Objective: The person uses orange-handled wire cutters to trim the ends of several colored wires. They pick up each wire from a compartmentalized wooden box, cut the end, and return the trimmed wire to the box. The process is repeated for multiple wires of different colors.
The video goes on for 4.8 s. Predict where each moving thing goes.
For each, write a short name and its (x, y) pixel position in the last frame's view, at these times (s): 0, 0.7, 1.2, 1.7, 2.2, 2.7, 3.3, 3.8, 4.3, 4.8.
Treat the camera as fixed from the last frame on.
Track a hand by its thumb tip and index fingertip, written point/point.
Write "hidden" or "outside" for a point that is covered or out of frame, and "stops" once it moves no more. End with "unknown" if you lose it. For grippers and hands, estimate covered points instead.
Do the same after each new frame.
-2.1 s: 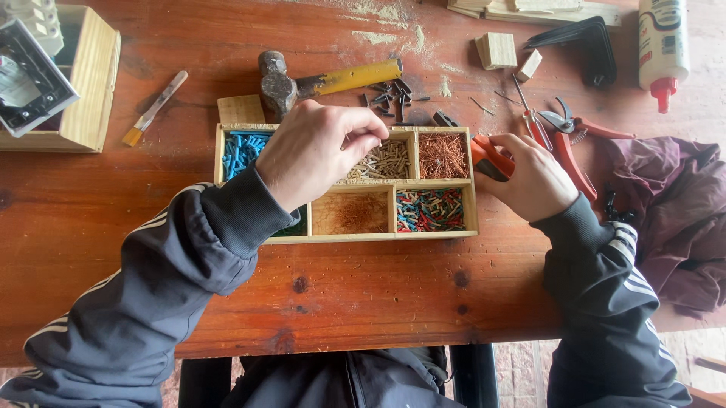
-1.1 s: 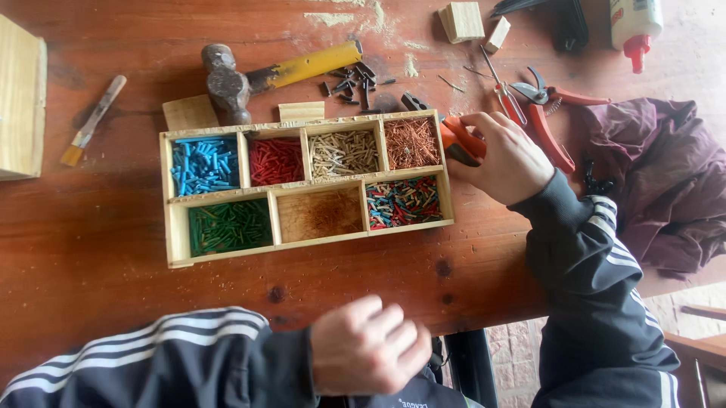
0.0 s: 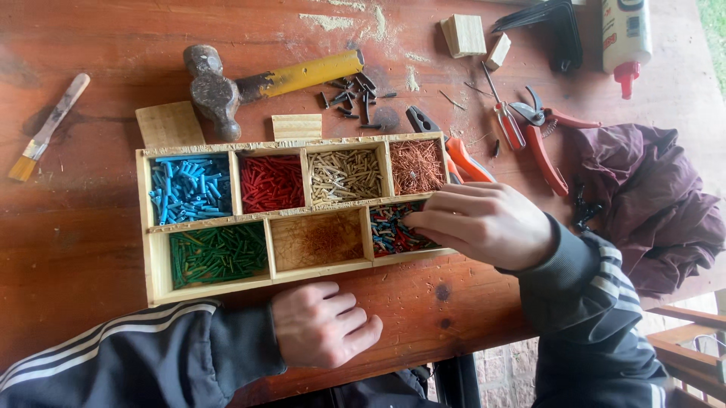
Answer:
orange-and-black-handled cutting pliers: (451, 153) (451, 153) (451, 153) (451, 153) (455, 158) (494, 121) (380, 210) (369, 226) stops
short blue wire piece: hidden hidden (378, 220) (355, 241) (350, 238) (349, 237) (302, 212) (297, 203) (304, 203) (304, 203)
left hand: (369, 325)/(370, 322) (370, 329)/(371, 326) (370, 257)/(352, 218) (360, 248)/(355, 235) (355, 245)/(346, 238) (354, 243)/(344, 238) (298, 205)/(282, 224) (284, 202)/(273, 227) (293, 202)/(274, 225) (293, 202)/(274, 223)
right hand: (419, 230)/(408, 216) (419, 213)/(426, 226) (395, 220)/(393, 216) (407, 214)/(410, 184) (448, 206)/(466, 141) (490, 150)/(497, 144) (383, 245)/(356, 228) (376, 256)/(382, 256) (377, 255)/(362, 239) (377, 257)/(355, 210)

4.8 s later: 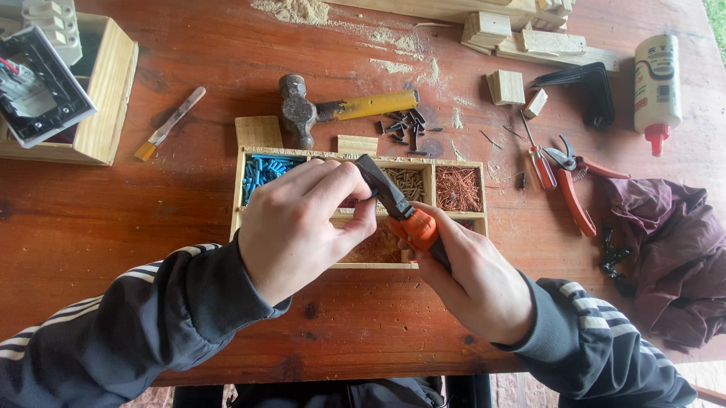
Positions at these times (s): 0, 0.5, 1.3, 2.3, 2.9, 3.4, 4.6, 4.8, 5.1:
right hand: (420, 256)/(405, 215) (423, 248)/(410, 237) (428, 256)/(408, 214) (426, 255)/(405, 210) (428, 261)/(409, 210) (424, 262)/(416, 214) (427, 265)/(416, 204) (426, 268)/(411, 206) (424, 265)/(410, 213)

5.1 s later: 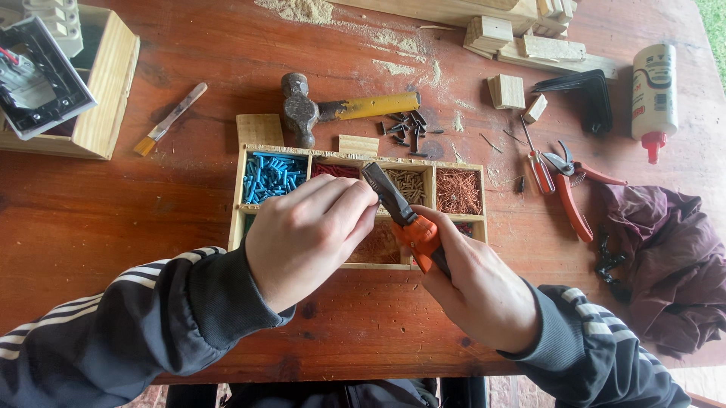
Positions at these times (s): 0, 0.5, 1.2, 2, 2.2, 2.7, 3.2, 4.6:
orange-and-black-handled cutting pliers: (417, 235) (416, 235) (415, 238) (419, 236) (419, 236) (453, 222) (434, 241) (421, 252)
short blue wire piece: hidden hidden hidden hidden (377, 203) (384, 197) (355, 196) (372, 216)
left hand: (369, 197)/(361, 207) (367, 200)/(363, 209) (365, 203)/(358, 218) (369, 201)/(360, 212) (369, 210)/(358, 215) (376, 205)/(364, 210) (345, 201)/(335, 205) (359, 220)/(349, 222)
right hand: (424, 266)/(412, 214) (426, 273)/(412, 212) (421, 275)/(410, 219) (419, 267)/(408, 213) (426, 275)/(416, 215) (463, 258)/(451, 200) (451, 278)/(428, 215) (433, 283)/(408, 220)

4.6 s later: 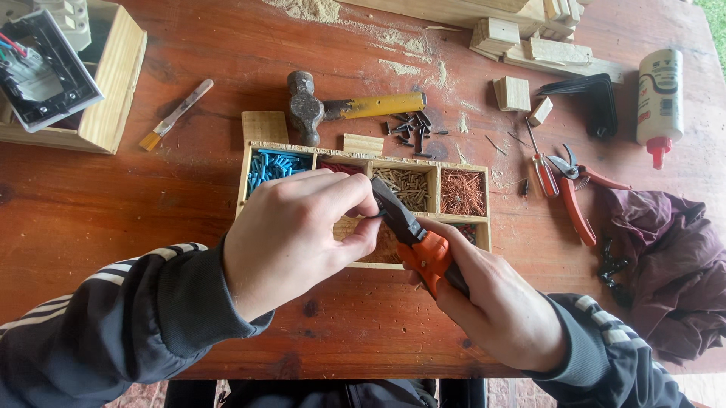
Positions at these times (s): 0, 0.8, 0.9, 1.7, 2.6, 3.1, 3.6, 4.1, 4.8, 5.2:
orange-and-black-handled cutting pliers: (427, 252) (442, 239) (444, 242) (438, 246) (422, 250) stops
left hand: (365, 219)/(356, 220) (364, 216)/(354, 220) (379, 215)/(365, 214) (380, 221)/(376, 222) (373, 212)/(361, 223) (372, 214)/(358, 224) (373, 215)/(360, 228) (374, 214)/(363, 227) (386, 223)/(369, 231) (388, 212)/(383, 213)
right hand: (438, 283)/(413, 220) (446, 270)/(434, 215) (459, 279)/(436, 213) (458, 283)/(435, 214) (427, 276)/(415, 220) (429, 280)/(409, 221) (429, 282)/(410, 229) (410, 266)/(413, 225) stops

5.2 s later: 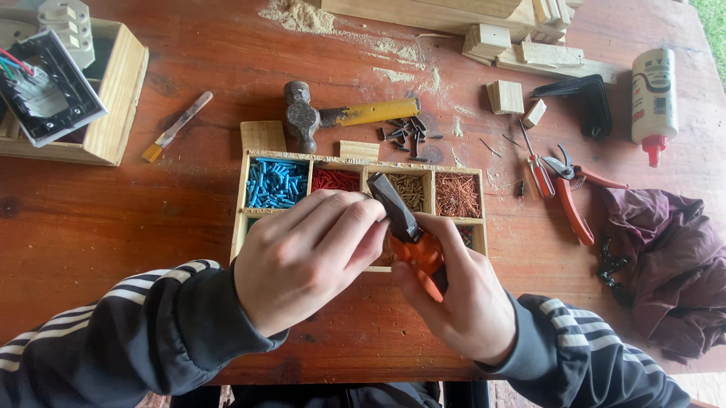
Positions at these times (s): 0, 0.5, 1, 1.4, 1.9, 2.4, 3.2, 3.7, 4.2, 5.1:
orange-and-black-handled cutting pliers: (416, 250) (417, 263) (415, 265) (414, 262) (413, 262) (415, 266) (425, 255) (446, 230) (455, 233) (448, 247)
short blue wire piece: hidden (389, 225) (392, 233) hidden hidden hidden (383, 241) (381, 224) (380, 209) (367, 245)
left hand: (380, 214)/(374, 216) (386, 221)/(381, 219) (388, 230)/(380, 226) (386, 235)/(378, 223) (393, 247)/(369, 235) (390, 253)/(364, 247) (374, 243)/(354, 250) (376, 217)/(358, 222) (376, 217)/(385, 205) (356, 244)/(371, 246)
right hand: (401, 269)/(410, 226) (395, 298)/(400, 305) (384, 285)/(403, 312) (381, 276)/(401, 309) (383, 275)/(400, 299) (387, 281)/(403, 296) (403, 273)/(400, 275) (419, 240)/(441, 254) (441, 243)/(457, 241) (445, 260)/(445, 194)

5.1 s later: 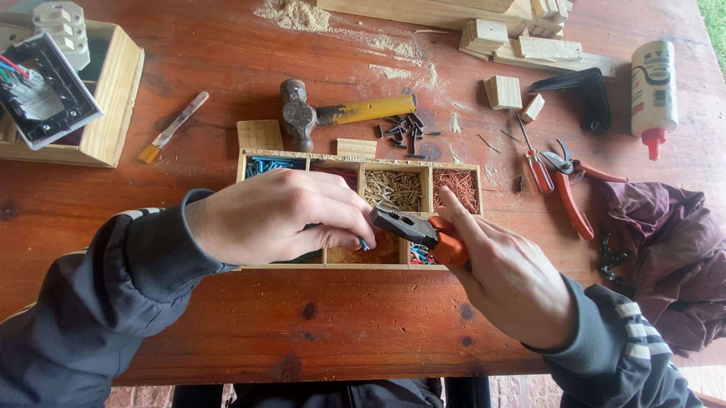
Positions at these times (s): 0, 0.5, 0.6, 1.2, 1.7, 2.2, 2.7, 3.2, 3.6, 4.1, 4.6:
orange-and-black-handled cutting pliers: (447, 245) (448, 228) (440, 230) (422, 248) (418, 251) (414, 251) (417, 251) (420, 248) (419, 251) stops
short blue wire piece: (364, 244) (368, 207) (374, 215) (384, 219) stops
left hand: (353, 243)/(368, 245) (365, 208)/(366, 204) (369, 211)/(373, 207) (377, 224)/(369, 211) (369, 230)/(366, 222) (364, 230)/(362, 226) (359, 220)/(363, 223) (369, 221)/(363, 224) (370, 221)/(362, 224) (373, 223)/(361, 224) (374, 231)/(365, 227)
right hand: (443, 258)/(443, 192) (425, 247)/(402, 238) (418, 249)/(388, 242) (399, 263)/(405, 272) (394, 269)/(374, 232) (391, 270)/(380, 242) (396, 266)/(407, 265) (401, 264)/(411, 269) (396, 268)/(411, 279) (393, 270)/(379, 233) (393, 271)/(393, 257)

